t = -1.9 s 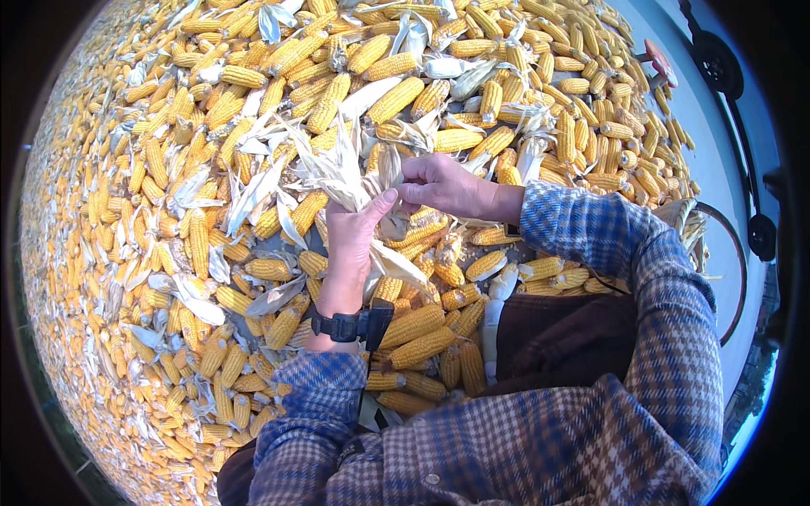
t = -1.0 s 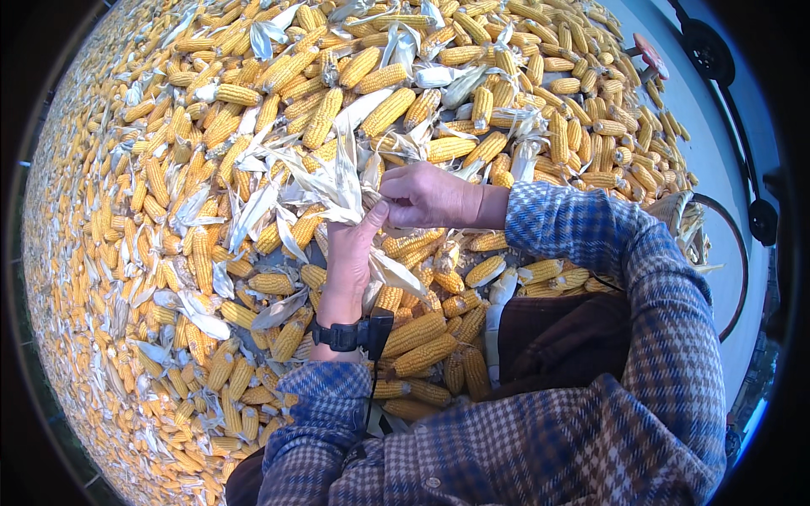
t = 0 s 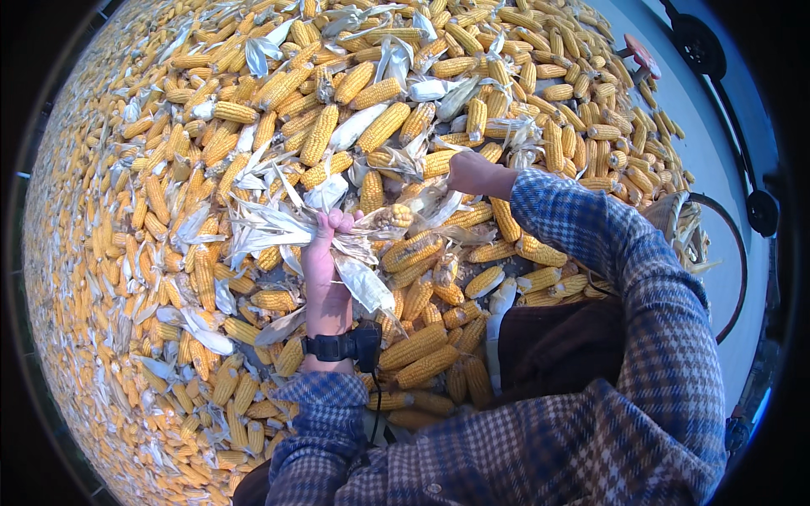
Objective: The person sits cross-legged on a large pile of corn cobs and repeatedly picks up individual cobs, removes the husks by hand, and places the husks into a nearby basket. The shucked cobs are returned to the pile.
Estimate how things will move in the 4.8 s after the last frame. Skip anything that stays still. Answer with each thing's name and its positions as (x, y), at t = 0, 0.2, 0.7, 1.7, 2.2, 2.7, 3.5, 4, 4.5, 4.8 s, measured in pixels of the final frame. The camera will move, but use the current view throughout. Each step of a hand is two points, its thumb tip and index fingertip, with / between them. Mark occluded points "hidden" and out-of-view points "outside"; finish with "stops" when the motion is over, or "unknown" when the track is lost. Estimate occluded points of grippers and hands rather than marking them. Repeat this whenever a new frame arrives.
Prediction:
bundle of dry corn husks: (294, 229) (300, 231) (339, 235) (429, 306) (426, 321) (384, 293) (351, 242) (366, 228) (620, 76) hidden
corn cob with ragged husk: (390, 219) (381, 228) (395, 192) (411, 243) (412, 252) (410, 248) hidden hidden (411, 251) (411, 251)
left hand: (316, 213)/(329, 219) (315, 213)/(332, 222) (330, 214)/(348, 222) (452, 261)/(440, 250) (452, 274)/(437, 258) (435, 281)/(428, 273) (354, 233)/(368, 221) (347, 212)/(373, 205) (371, 212)/(383, 196) (350, 232)/(338, 224)
right hand: (445, 180)/(453, 175) (402, 233)/(390, 194) (381, 201)/(378, 204) (396, 230)/(414, 226) (407, 226)/(414, 237) (438, 284)/(433, 288) (373, 289)/(377, 238) (382, 278)/(383, 201) (626, 112)/(635, 84) (685, 247)/(699, 233)

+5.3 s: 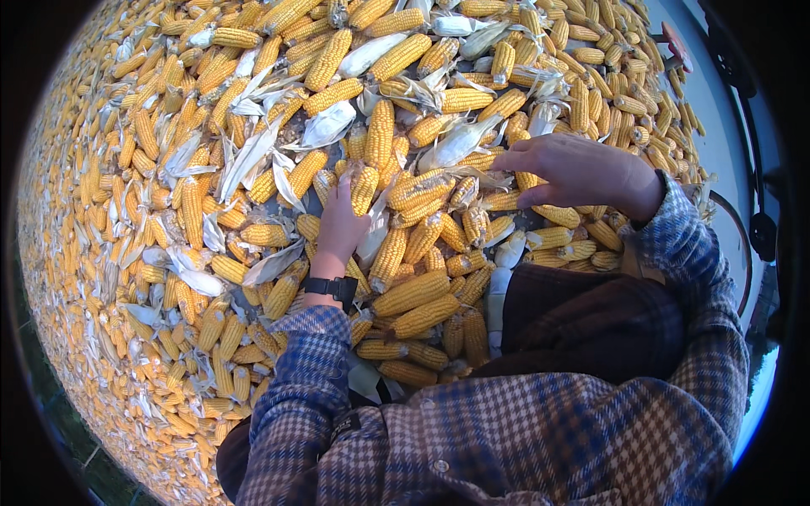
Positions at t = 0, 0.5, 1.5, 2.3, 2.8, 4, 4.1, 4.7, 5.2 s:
bare yellow corn cob: (363, 190) (294, 144) stops
corn cob with pale husk: (375, 234) (375, 221) (464, 171) (464, 164) (431, 142) (466, 136) (466, 134) (474, 215) hidden
bundle of long pale corn husks: hidden hidden hidden hidden hidden (449, 237) (447, 235) (381, 252) (410, 206)
left hand: (370, 214)/(343, 176) (389, 232)/(367, 226) (471, 219)/(458, 163) (467, 166)/(453, 170) (324, 139)/(338, 135) (409, 168)/(406, 150) (411, 166)/(413, 147) (448, 267)/(462, 252) (423, 206)/(419, 186)
right hand: (526, 197)/(504, 158) (509, 236)/(489, 209) (468, 127)/(455, 119) (466, 171)/(478, 153) (521, 122)/(529, 115) (452, 141)/(442, 135) (454, 136)/(445, 132) (487, 245)/(478, 209) (493, 156)/(495, 147)

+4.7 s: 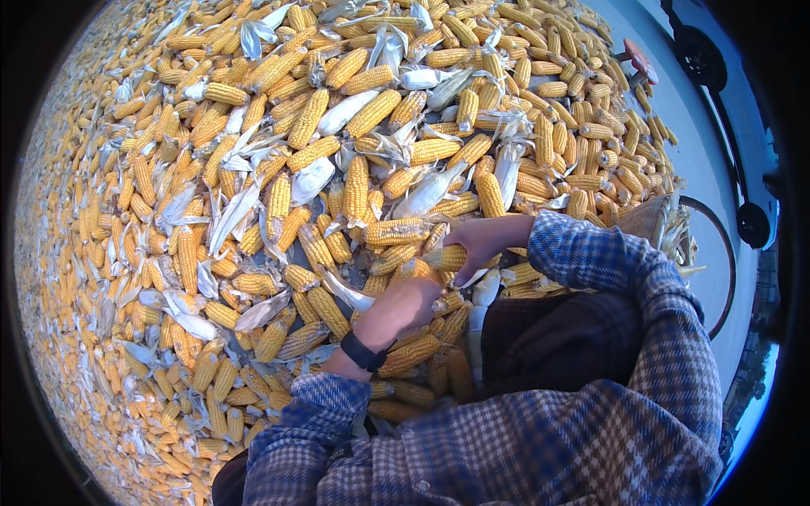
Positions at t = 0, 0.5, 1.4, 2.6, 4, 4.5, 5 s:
corn cob with long pale husk: (427, 194) (429, 206) (419, 214) (460, 163) (406, 198) (395, 189) (320, 201)
bundle of long pale corn husks: (361, 297) (384, 254) (380, 228) (380, 226) (377, 267) (409, 287) (365, 264)
left hand: (423, 308)/(436, 293) (396, 253)/(392, 235) (418, 211)/(396, 199) (411, 206)/(394, 187) (420, 223)/(394, 203) (409, 211)/(397, 193) (301, 175)/(298, 172)
right hand: (457, 284)/(448, 252) (461, 201)/(463, 192) (418, 207)/(431, 205) (456, 132)/(447, 147) (406, 165)/(408, 175) (430, 159)/(429, 177) (452, 216)/(464, 224)

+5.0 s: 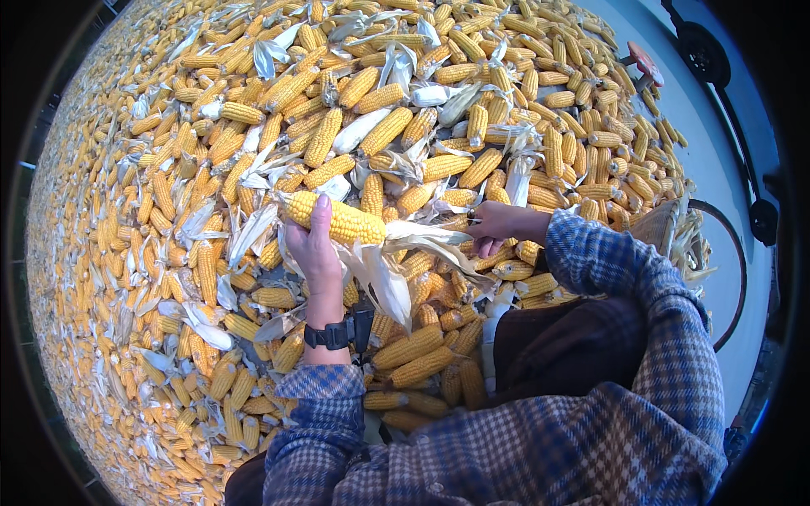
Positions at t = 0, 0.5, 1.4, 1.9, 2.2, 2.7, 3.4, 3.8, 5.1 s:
corn cob with long pale husk: (335, 219) (401, 185) (497, 232) (493, 267) stops
bundle of long pale corn husks: (380, 278) (438, 289) (457, 321) (401, 278) (384, 262) (394, 284) (387, 284) (383, 272) (392, 284)
corn cob with loose white husk: hidden hidden hidden (453, 210) (442, 202) (428, 202) (419, 220) (415, 207) (417, 234)
left hand: (317, 194)/(314, 191) (435, 234)/(423, 219) (473, 314)/(471, 306) (401, 239)/(403, 237) (375, 218)/(374, 216) (402, 247)/(397, 246) (371, 229)/(377, 227) (352, 215)/(355, 215) (388, 231)/(392, 230)
right hand: (464, 230)/(476, 238) (405, 201)/(393, 193) (473, 224)/(478, 217) (505, 241)/(499, 229) (464, 212)/(450, 195) (426, 198)/(408, 203) (407, 228)/(397, 213) (405, 228)/(415, 195) (417, 261)/(403, 228)

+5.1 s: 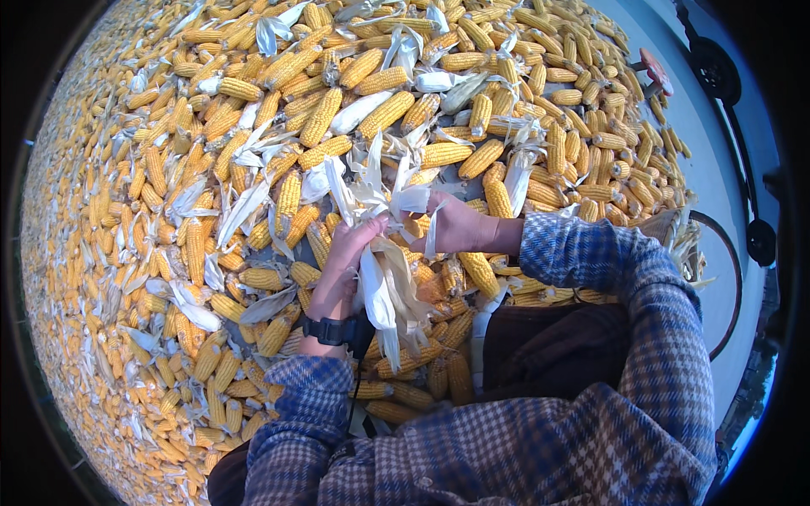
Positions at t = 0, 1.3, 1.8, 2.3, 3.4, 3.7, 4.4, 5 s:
bundle of long pale corn husks: (382, 272) (369, 295) (428, 266) (410, 249) hidden hidden hidden hidden
corn cob with loose white husk: (411, 221) (407, 246) (449, 220) hidden (403, 217) (403, 217) hidden hidden
small strip of corn husk: hidden hidden hidden hidden (355, 227) (344, 199) (395, 193) (312, 221)
left hand: (382, 217)/(385, 216) (395, 237)/(405, 227) (460, 244)/(442, 222) (359, 202)/(381, 183) (365, 237)/(355, 235) (343, 201)/(352, 211) (375, 186)/(359, 205) (297, 237)/(297, 241)
right hand: (410, 249)/(397, 215) (424, 212)/(400, 199) (443, 200)/(440, 196) (381, 234)/(371, 195) (679, 248)/(682, 233) (561, 183)/(538, 127) (413, 176)/(415, 189) (385, 196)/(393, 201)

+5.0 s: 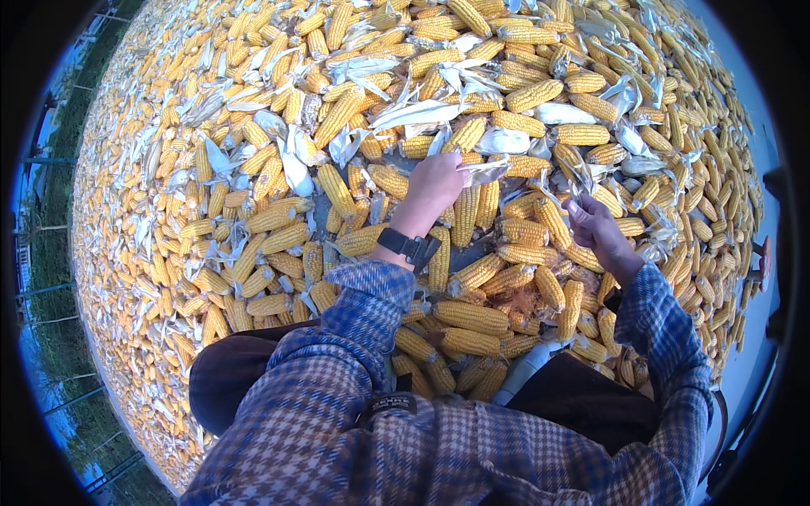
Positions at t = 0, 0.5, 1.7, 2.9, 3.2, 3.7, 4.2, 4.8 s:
small strip of corn husk: (483, 171) (362, 134) hidden hidden hidden hidden hidden hidden
corn cob with grayish husk: hidden hidden (552, 161) (514, 172) (548, 151) (524, 184) (542, 213) hidden
handful of corn husk scraps: (576, 210) (586, 222) hidden (541, 236) (542, 232) (537, 254) (515, 297) (539, 220)
left hand: (461, 174)/(456, 177) (371, 133)/(358, 137) (550, 192)/(535, 152) (474, 128)/(495, 143) (470, 139)/(492, 141) (536, 168)/(521, 148) (539, 237)/(533, 206) (486, 151)/(484, 140)
right hand: (572, 203)/(568, 211) (579, 200)/(576, 214) (547, 161)/(551, 158) (527, 210)/(539, 189) (536, 192)/(536, 202) (522, 222)/(526, 224) (531, 294)/(529, 288) (543, 229)/(547, 225)

